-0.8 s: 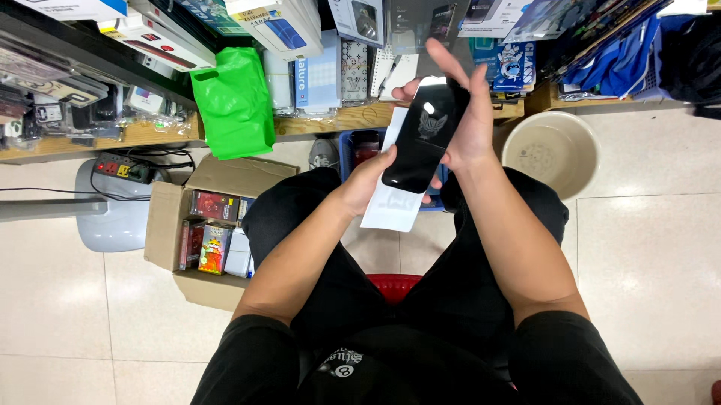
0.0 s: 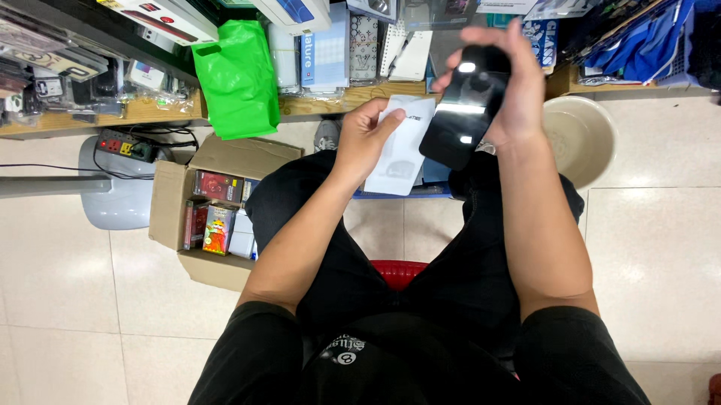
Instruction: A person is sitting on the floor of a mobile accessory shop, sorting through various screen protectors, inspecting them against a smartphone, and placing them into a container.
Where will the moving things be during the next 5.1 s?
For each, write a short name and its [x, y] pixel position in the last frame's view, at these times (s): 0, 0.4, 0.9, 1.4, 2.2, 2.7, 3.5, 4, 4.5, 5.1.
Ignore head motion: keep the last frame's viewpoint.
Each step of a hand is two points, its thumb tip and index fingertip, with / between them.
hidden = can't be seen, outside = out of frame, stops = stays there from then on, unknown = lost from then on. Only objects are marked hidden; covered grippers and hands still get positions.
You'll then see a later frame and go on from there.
black glass screen protector: [464, 107] [510, 83] [489, 87] [488, 83] [498, 88] [481, 97] [413, 103] hidden hidden hidden
white paper sleeve: [400, 146] [404, 170] [402, 181] [407, 179] [412, 169] [413, 176] [398, 157] [396, 130] [391, 115] [437, 148]
left hand: [397, 109]/[404, 111] [423, 144]/[424, 142] [426, 147]/[425, 147] [427, 146]/[427, 149] [424, 139]/[421, 156] [431, 150]/[430, 160] [400, 109]/[394, 128] [399, 115]/[395, 87] [392, 96]/[388, 83] [391, 91]/[384, 68]
right hand: [501, 24]/[458, 43] [593, 7]/[529, 17] [573, 22]/[500, 34] [584, 27]/[519, 21] [588, 19]/[514, 26] [540, 20]/[476, 32] [457, 58]/[423, 75] [409, 110]/[402, 83] [402, 102]/[401, 77] [450, 145]/[451, 134]

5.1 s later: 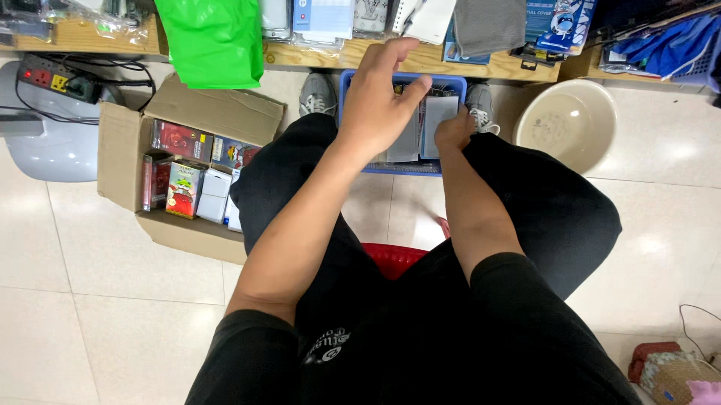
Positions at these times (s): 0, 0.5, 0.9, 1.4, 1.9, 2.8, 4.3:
white paper sleeve: [406, 141] [408, 130] [409, 122] [393, 105] [411, 108] [380, 102] [494, 209]
left hand: [424, 77]/[418, 45] [436, 94]/[425, 70] [414, 74]/[400, 53] [394, 58]/[377, 38] [391, 68]/[412, 79] [383, 64]/outside [447, 146]/[491, 142]
right hand: [452, 122]/[454, 109] [407, 136]/[425, 123] [397, 143]/[421, 135] [406, 101]/[407, 105] [429, 108]/[421, 118] [398, 126]/[404, 121] [497, 76]/[501, 86]

